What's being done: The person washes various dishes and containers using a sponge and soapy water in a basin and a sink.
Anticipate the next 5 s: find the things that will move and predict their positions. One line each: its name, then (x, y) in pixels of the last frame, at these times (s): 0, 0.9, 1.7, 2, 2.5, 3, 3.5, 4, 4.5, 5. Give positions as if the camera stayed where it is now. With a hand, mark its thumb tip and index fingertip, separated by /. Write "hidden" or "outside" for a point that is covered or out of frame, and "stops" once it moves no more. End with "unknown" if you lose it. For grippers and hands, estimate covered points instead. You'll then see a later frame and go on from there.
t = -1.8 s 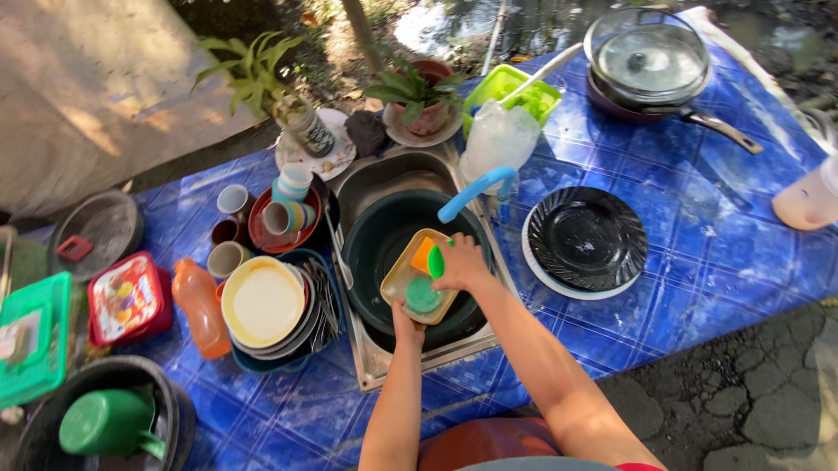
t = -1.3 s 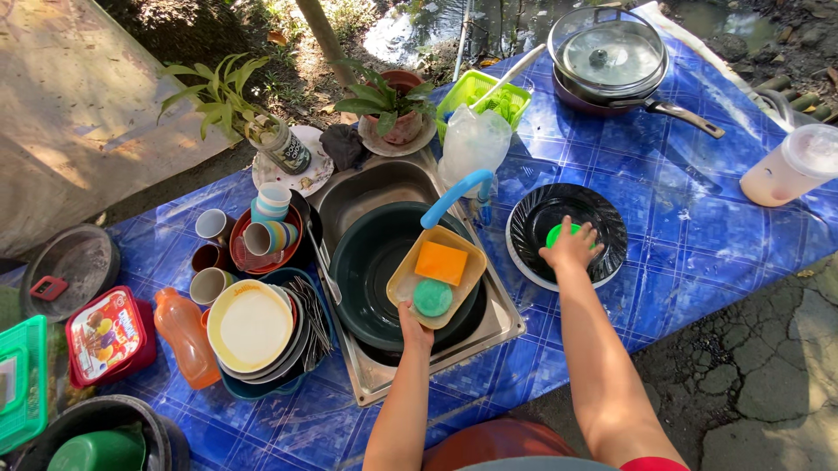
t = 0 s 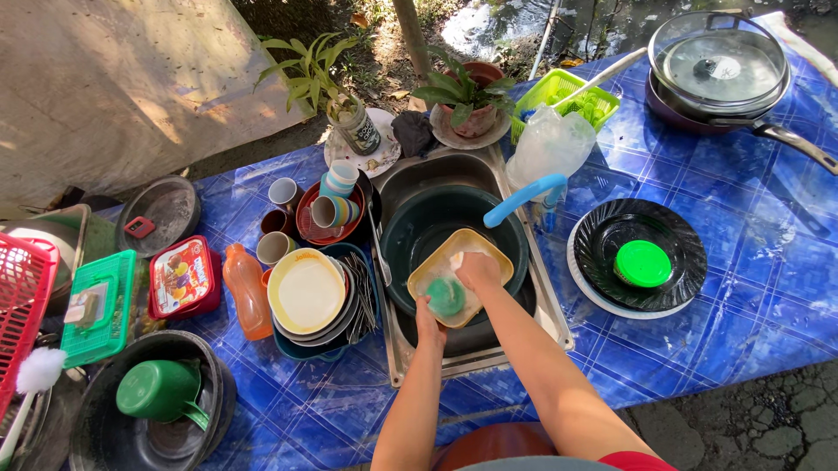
yellow rectangular plastic container: (460, 276) (486, 269) (472, 268) (460, 269) (453, 274) (456, 270) (466, 261) (536, 264) (505, 263) (425, 263)
mint green round lid: (445, 296) hidden hidden (448, 291) (436, 285) (499, 270) (565, 255) (633, 239) (645, 261) (645, 261)
orange sponge: (512, 271) (512, 271) (512, 271) (466, 273) (460, 265) (468, 261) (472, 245) (551, 254) (513, 241) (488, 260)
left hand: (426, 293)/(438, 287) (450, 282)/(461, 280) (438, 286)/(449, 281) (428, 290)/(441, 287) (424, 293)/(437, 288) (428, 292)/(440, 283) (438, 287)/(451, 280) (506, 286)/(514, 275) (475, 287)/(483, 279) (404, 279)/(387, 276)
right hand: (453, 259)/(461, 256) (476, 265)/(475, 258) (475, 277)/(475, 273) (450, 275)/(449, 270) (439, 278)/(442, 275) (442, 257)/(445, 256) (450, 268)/(462, 258) (622, 232)/(630, 228) (510, 266)/(513, 226) (492, 242)/(490, 241)

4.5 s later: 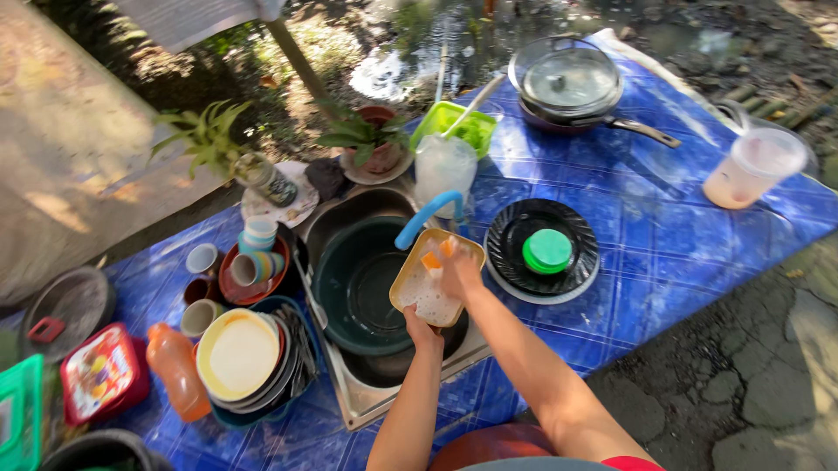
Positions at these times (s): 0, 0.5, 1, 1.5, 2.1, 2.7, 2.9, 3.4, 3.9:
yellow rectangular plastic container: (436, 277) (360, 293) (341, 268) (343, 266) (371, 277) (375, 278) (375, 283) (343, 278) (344, 258)
orange sponge: (439, 255) (422, 278) (399, 280) (398, 262) (384, 260) (370, 257) (365, 290) (402, 283) (410, 280)
left hand: (412, 305)/(419, 297) (340, 312)/(324, 314) (332, 281)/(302, 282) (313, 289)/(310, 287) (342, 305)/(343, 301) (332, 303)/(349, 291) (331, 305)/(337, 295) (329, 291)/(304, 300) (349, 280)/(306, 279)
right hand: (437, 278)/(432, 241) (421, 260)/(419, 260) (398, 251)/(390, 259) (401, 233)/(394, 243) (387, 269)/(395, 250) (373, 267)/(370, 260) (367, 302)/(370, 283) (401, 271)/(408, 265) (381, 268)/(381, 273)

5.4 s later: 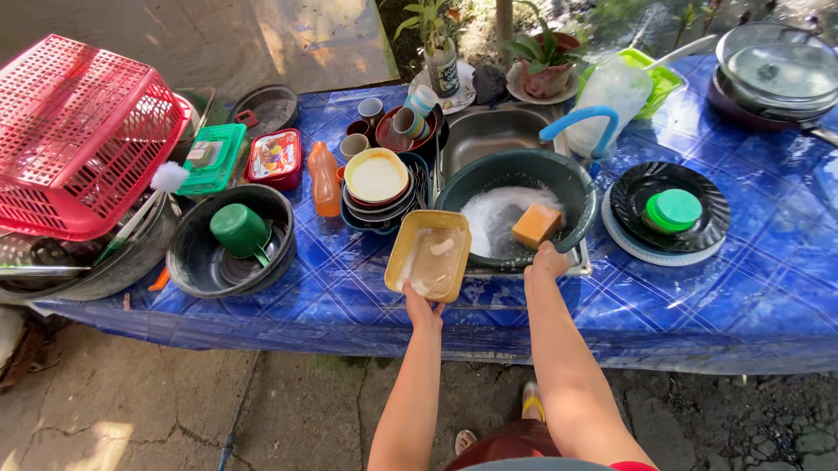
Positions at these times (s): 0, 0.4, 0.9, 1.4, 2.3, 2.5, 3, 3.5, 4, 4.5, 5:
yellow rectangular plastic container: (428, 254) (455, 232) (436, 246) (410, 281) (401, 287) stops
orange sponge: (534, 225) (534, 225) (534, 225) (548, 268) (497, 260) (529, 221) (502, 170) (573, 204) (512, 203) (454, 202) (461, 191)
dark green round basin: (516, 209) (513, 244) (549, 272) (547, 277) (521, 257) (519, 252) (525, 259) (529, 262) (529, 258) (523, 254) (525, 249)
left hand: (404, 281)/(418, 276) (452, 258)/(446, 255) (435, 269)/(426, 278) (395, 288)/(359, 314) (446, 240)/(430, 219) (445, 235)/(430, 214) (449, 239)/(435, 215) (457, 236)/(444, 218) (446, 236)/(440, 228) (433, 237)/(437, 234) (436, 229)/(437, 227)
right hand: (543, 240)/(549, 239) (562, 273)/(565, 270) (615, 286)/(634, 257) (516, 293)/(530, 258) (502, 303)/(488, 286) (532, 257)/(520, 244) (500, 199)/(498, 188) (572, 245)/(569, 230) (471, 284)/(477, 271) (443, 240)/(451, 213) (445, 223)/(464, 211)

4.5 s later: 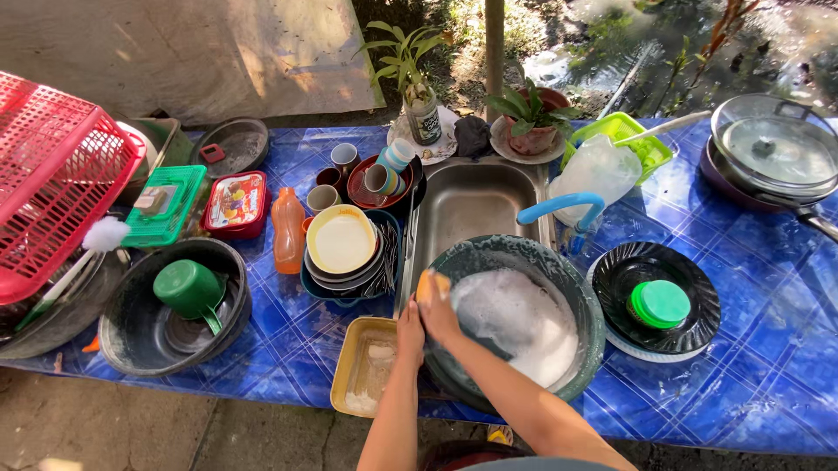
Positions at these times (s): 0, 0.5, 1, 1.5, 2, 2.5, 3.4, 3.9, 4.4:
orange sponge: (432, 287) (443, 276) (466, 362) (504, 288) (497, 291) (499, 329) (487, 317) (471, 306) (473, 263)
dark green round basin: (509, 323) (511, 320) (501, 317) (494, 318) (506, 324) (493, 326) (493, 326) (502, 333) (491, 304)
left hand: (412, 302)/(418, 295) (416, 294)/(418, 287) (428, 288)/(415, 278) (419, 304)/(412, 278) (427, 299)/(420, 274) (491, 311)/(499, 300) (480, 319)/(477, 300) (453, 270)/(437, 256) (434, 253)/(413, 250)
right hand: (424, 303)/(434, 273) (427, 284)/(448, 269) (474, 376)/(457, 356) (496, 311)/(496, 284) (484, 305)/(489, 283) (486, 323)/(487, 318) (497, 315)/(500, 315) (481, 322)/(472, 301) (473, 266)/(477, 246)

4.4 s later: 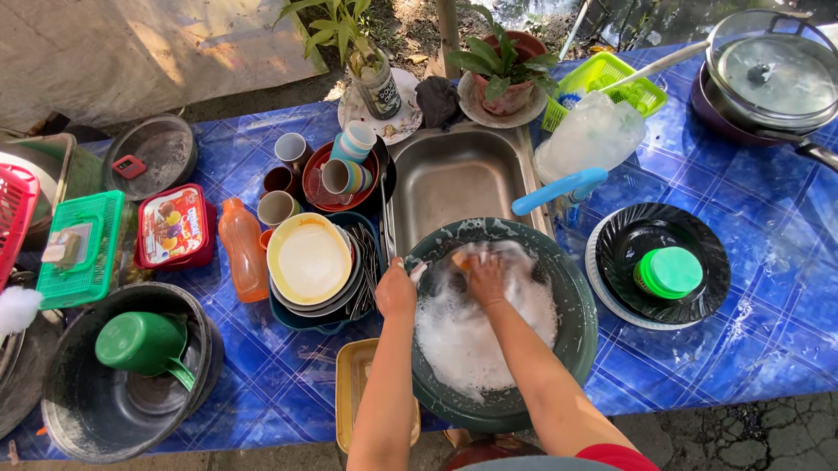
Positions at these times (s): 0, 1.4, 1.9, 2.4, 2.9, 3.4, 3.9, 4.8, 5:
orange sponge: (465, 262) hidden (432, 256) (518, 351) (495, 345) (472, 338) (451, 332) (434, 307) (430, 260)
dark green round basin: (498, 323) (502, 322) (501, 314) (483, 308) (483, 316) (487, 315) (491, 319) (497, 326) (502, 314)
left hand: (422, 266)/(398, 264) (426, 268)/(405, 265) (405, 260)/(408, 264) (403, 259)/(391, 255) (407, 260)/(389, 260) (416, 260)/(398, 259) (417, 263)/(398, 262) (418, 270)/(402, 265) (409, 265)/(408, 270)
right hand: (465, 264)/(466, 242) (429, 324)/(438, 304) (420, 256)/(434, 250) (520, 362)/(509, 342) (434, 289)/(433, 279) (435, 306)/(430, 291) (447, 360)/(438, 339) (420, 319)/(426, 307) (417, 268)/(419, 259)

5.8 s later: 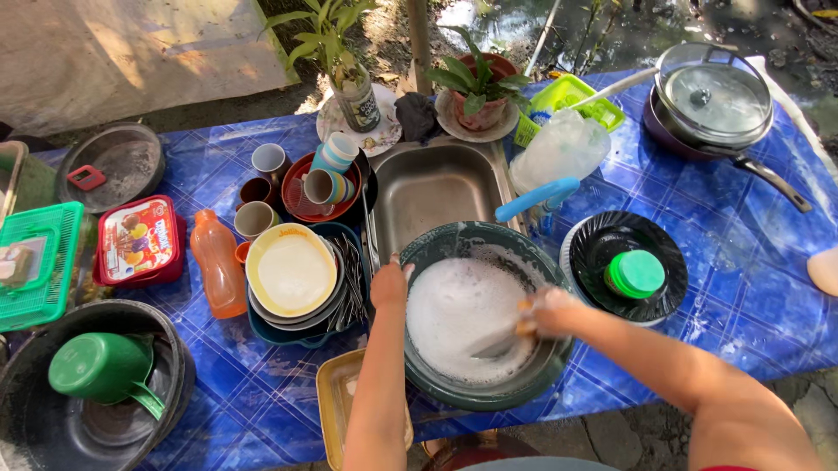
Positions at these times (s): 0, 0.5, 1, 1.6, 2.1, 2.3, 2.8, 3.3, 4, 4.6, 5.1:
orange sponge: (526, 318) (459, 242) (437, 343) (436, 331) (490, 285) (462, 337) (414, 296) (435, 375) (480, 244) (447, 241) hidden
dark green round basin: (483, 315) (490, 324) (482, 315) (487, 315) (491, 312) (492, 318) (492, 313) (476, 315) (469, 288) (454, 276) (454, 278)
left hand: (410, 266)/(393, 254) (414, 264)/(405, 249) (407, 266)/(391, 256) (410, 267)/(393, 261) (413, 265)/(392, 263) (415, 267)/(396, 262) (411, 268)/(394, 266) (399, 252)/(385, 247) (396, 244)/(383, 227) (385, 242)/(370, 231) (385, 245)/(372, 229)
right hand: (538, 326)/(521, 332) (474, 253)/(454, 251) (425, 347)/(417, 328) (419, 344)/(413, 323) (479, 310)/(480, 288) (446, 359)/(449, 337) (413, 276)/(419, 270) (438, 395)/(423, 372) (493, 280)/(493, 251) (453, 256)/(447, 230) (391, 302)/(381, 277)

